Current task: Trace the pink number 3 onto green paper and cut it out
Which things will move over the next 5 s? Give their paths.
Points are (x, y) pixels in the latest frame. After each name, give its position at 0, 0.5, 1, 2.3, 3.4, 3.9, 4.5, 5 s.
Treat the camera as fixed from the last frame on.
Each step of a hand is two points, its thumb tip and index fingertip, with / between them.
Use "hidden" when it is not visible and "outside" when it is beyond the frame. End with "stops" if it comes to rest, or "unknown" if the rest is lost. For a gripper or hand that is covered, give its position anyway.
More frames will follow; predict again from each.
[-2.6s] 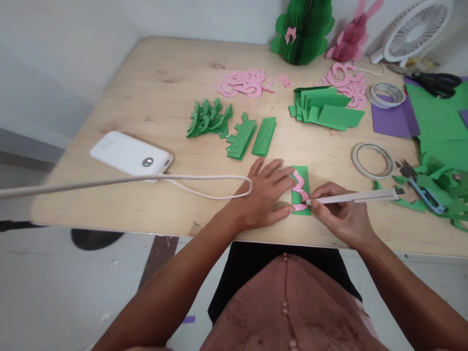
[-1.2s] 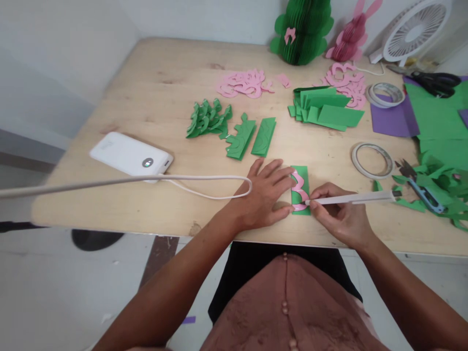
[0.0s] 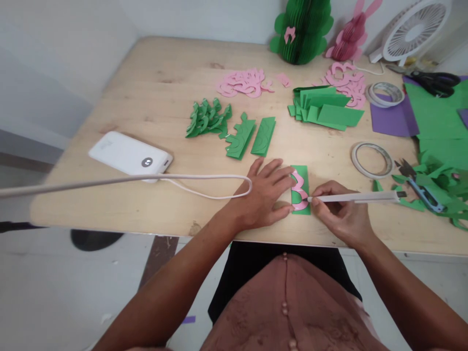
white pen: (355, 197) (355, 197) (354, 198) (368, 195) (333, 219) (340, 224) (337, 221) (335, 219)
pink paper number 3: (300, 189) (300, 189) (300, 190) (300, 190) (300, 191) (299, 194) (292, 194) (281, 189)
left hand: (291, 208)/(295, 187) (290, 208)/(295, 187) (290, 208)/(295, 187) (291, 208)/(294, 188) (293, 210)/(295, 190) (294, 210)/(301, 188) (281, 215)/(286, 193) (282, 216)/(286, 197)
right hand: (311, 200)/(314, 203) (312, 199)/(313, 201) (311, 197)/(312, 197) (322, 189)/(320, 186) (314, 201)/(310, 192) (319, 201)/(313, 191) stops

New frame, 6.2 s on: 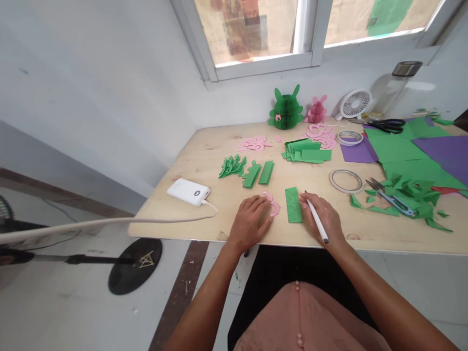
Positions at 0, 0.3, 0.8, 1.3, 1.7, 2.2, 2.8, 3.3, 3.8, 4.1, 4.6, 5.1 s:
white pen: (317, 217) (312, 218) (308, 221) (304, 222) (302, 222) (302, 222) (303, 225) (304, 224) (306, 223) stops
pink paper number 3: (273, 203) (273, 203) (273, 203) (273, 204) (273, 204) (273, 204) (272, 202) (272, 199) (279, 196) (287, 202) stops
left hand: (270, 218)/(274, 204) (270, 219)/(273, 206) (271, 218)/(274, 206) (271, 219)/(273, 207) (270, 218)/(273, 207) (270, 218)/(273, 207) (272, 218)/(272, 216) (268, 212)/(268, 220) (275, 211)/(277, 215) (287, 219)/(288, 221) (284, 212)/(288, 210) (282, 218)/(288, 204)
right hand: (305, 205)/(300, 198) (303, 207)/(296, 200) (301, 208)/(294, 202) (300, 209)/(294, 204) (298, 209)/(293, 204) (298, 210)/(293, 205) (297, 211)/(292, 204) (297, 210)/(292, 203) (298, 210)/(293, 202) (297, 209)/(293, 200) (296, 209)/(292, 202) (297, 211)/(292, 204)

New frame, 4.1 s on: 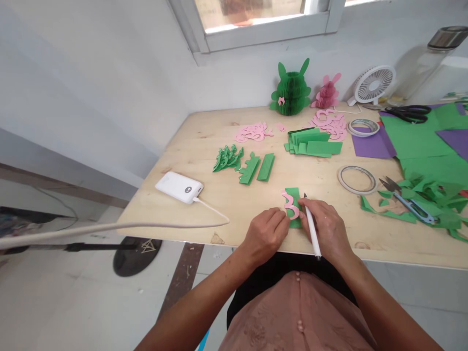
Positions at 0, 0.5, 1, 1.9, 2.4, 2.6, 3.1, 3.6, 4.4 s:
left hand: (289, 224)/(290, 226) (286, 217)/(291, 214) (283, 222)/(291, 206) stops
right hand: (301, 213)/(297, 202) (300, 213)/(295, 204) (301, 216)/(295, 206) (304, 216)/(295, 206) (301, 215)/(295, 205) (302, 215)/(295, 205) (304, 217)/(295, 204) (301, 219)/(290, 208) (302, 220)/(289, 209)

